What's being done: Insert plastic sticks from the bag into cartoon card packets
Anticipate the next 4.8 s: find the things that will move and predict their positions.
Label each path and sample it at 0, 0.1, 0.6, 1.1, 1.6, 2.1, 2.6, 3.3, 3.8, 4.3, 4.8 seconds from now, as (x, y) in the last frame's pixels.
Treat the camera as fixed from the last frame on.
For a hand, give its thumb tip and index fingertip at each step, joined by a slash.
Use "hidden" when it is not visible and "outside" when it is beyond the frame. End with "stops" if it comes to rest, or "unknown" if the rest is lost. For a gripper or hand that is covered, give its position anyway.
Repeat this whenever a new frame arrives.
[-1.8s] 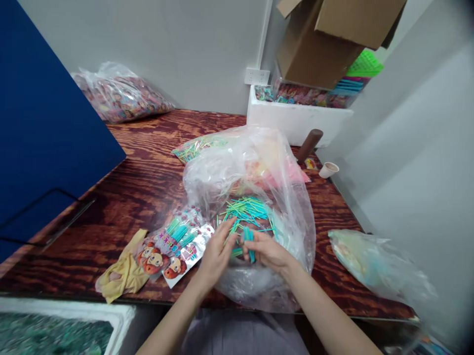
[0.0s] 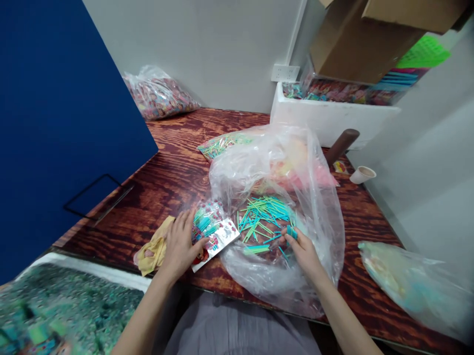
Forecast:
cartoon card packet: (216, 243) (216, 243) (216, 243) (216, 243) (218, 238) (210, 232) (214, 225) (218, 235) (211, 244) (210, 255) (218, 247)
bunch of blue and green sticks: (291, 233) (293, 232) (297, 227) (299, 229) (298, 231) (285, 238) (277, 244) (281, 240) (288, 237) (287, 229) (276, 230)
left hand: (206, 235)/(196, 210) (206, 232)/(198, 208) (203, 221)/(196, 201) (217, 238)/(215, 227) (212, 231)/(214, 229) (205, 225)/(202, 227) (213, 223)/(215, 213) (210, 225)/(209, 231) (211, 232)/(210, 232) (208, 232)/(204, 235) (215, 235)/(213, 231)
right hand: (285, 233)/(283, 234) (286, 232)/(284, 233) (291, 228)/(288, 229) (292, 229)/(288, 231) (291, 232)/(288, 233) (278, 237)/(276, 239) (269, 243)/(264, 246) (286, 247)/(283, 248) (284, 241)/(283, 244) (281, 224)/(281, 222) (269, 228)/(266, 230)

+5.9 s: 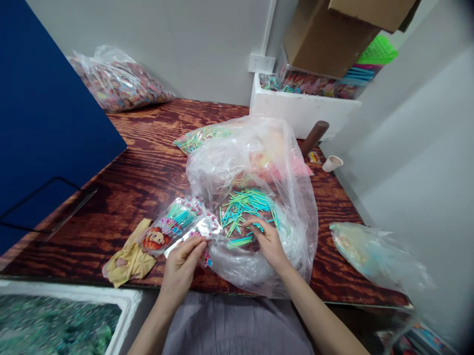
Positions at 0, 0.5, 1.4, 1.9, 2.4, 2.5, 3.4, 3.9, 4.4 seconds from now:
cartoon card packet: (207, 257) (215, 265) (213, 264) (201, 267) (173, 224) (174, 222) (174, 221) (170, 224) (170, 224)
bunch of blue and green sticks: (259, 228) (258, 226) (225, 243) (209, 252) (181, 220) (181, 219) (175, 217) stops
bunch of blue and green sticks: hidden hidden hidden hidden hidden hidden (260, 198) (265, 210) (262, 226)
left hand: (205, 244)/(208, 240) (217, 250)/(222, 249) (216, 249)/(221, 243) (203, 246)/(206, 240) (171, 214)/(174, 210) (172, 215)/(174, 209) (168, 216)/(164, 206) (193, 231)/(195, 223) (205, 235)/(200, 221)
right hand: (250, 225)/(244, 226) (250, 221)/(245, 222) (229, 232)/(225, 223) (219, 247)/(211, 241) (265, 200)/(260, 201) (265, 199)/(262, 200) (257, 201)/(260, 207) (259, 216)/(257, 216) (256, 228)/(252, 227)

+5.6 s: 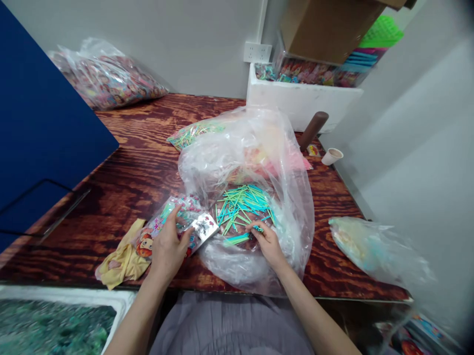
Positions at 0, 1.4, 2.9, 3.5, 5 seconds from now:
cartoon card packet: (188, 227) (196, 264) (207, 264) (204, 273) (166, 219)
bunch of blue and green sticks: (258, 229) (263, 224) (213, 246) (210, 256) (168, 217)
left hand: (191, 227)/(181, 211) (202, 242)/(204, 245) (215, 244)/(217, 237) (210, 244)/(213, 239) (159, 217)/(162, 213)
right hand: (251, 229)/(247, 230) (259, 221)/(257, 220) (223, 231)/(214, 236) (211, 246)/(202, 245) (256, 198)/(257, 202)

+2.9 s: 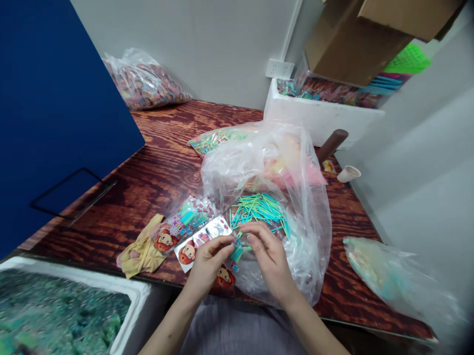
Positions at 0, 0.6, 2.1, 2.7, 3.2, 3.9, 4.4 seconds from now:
cartoon card packet: (228, 264) (226, 272) (188, 217) stops
bunch of blue and green sticks: (239, 248) (233, 257) (190, 214) (194, 216) (193, 214) (188, 214) (192, 215)
bunch of blue and green sticks: hidden hidden (277, 204) (277, 232) hidden hidden (271, 227)
left hand: (234, 247)/(235, 240) (230, 246)/(232, 241) (182, 213)/(184, 210) (190, 219)/(192, 215) (189, 221)/(191, 218) (177, 228)/(180, 224) (182, 227)/(184, 223)
right hand: (248, 235)/(238, 238) (234, 247)/(225, 245) (272, 207)/(273, 211) (272, 235)/(270, 237) (270, 207)/(270, 208) (268, 207)/(265, 208) (264, 224)/(264, 222)

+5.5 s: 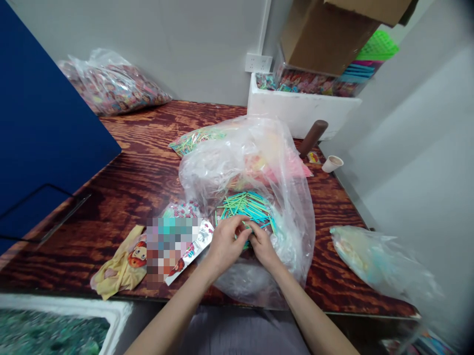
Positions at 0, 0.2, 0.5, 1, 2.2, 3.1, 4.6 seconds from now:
cartoon card packet: (188, 250) (188, 250) (188, 250) (188, 250) (195, 240) (169, 242) (203, 287)
bunch of blue and green sticks: (248, 230) (248, 231) (259, 233) (253, 239) (248, 247) (247, 243) (222, 248)
left hand: (248, 230)/(252, 224) (246, 222)/(249, 226) (242, 199)/(243, 193) (194, 241)/(194, 238) (194, 234)/(190, 234) (169, 233)/(172, 243) (210, 260)/(216, 261)
right hand: (244, 230)/(238, 226) (246, 232)/(239, 225) (253, 232)/(248, 235) (248, 238)/(238, 238) (244, 248)/(234, 248) (238, 244)/(234, 244) (216, 245)/(213, 242)

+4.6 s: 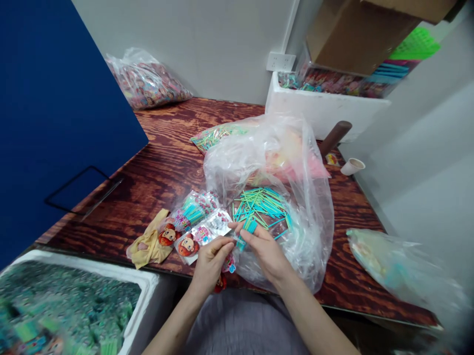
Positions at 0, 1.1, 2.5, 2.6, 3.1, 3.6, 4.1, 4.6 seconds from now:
cartoon card packet: (227, 264) (186, 215) stops
bunch of blue and green sticks: (246, 233) (188, 214) (194, 212) stops
bunch of blue and green sticks: hidden hidden (273, 213) (272, 215) (275, 219) (277, 226) (279, 233) (278, 234)
left hand: (232, 243)/(237, 245) (181, 210)/(182, 207) (237, 215)/(240, 207) (247, 214)/(248, 203) (265, 214)/(262, 199) (290, 256)/(296, 225) (144, 237)/(145, 229) (142, 242)/(142, 244)
right hand: (243, 228)/(238, 226) (270, 211)/(265, 212) (268, 219)/(271, 223) (267, 221)/(269, 224) (270, 224)/(264, 221) unknown

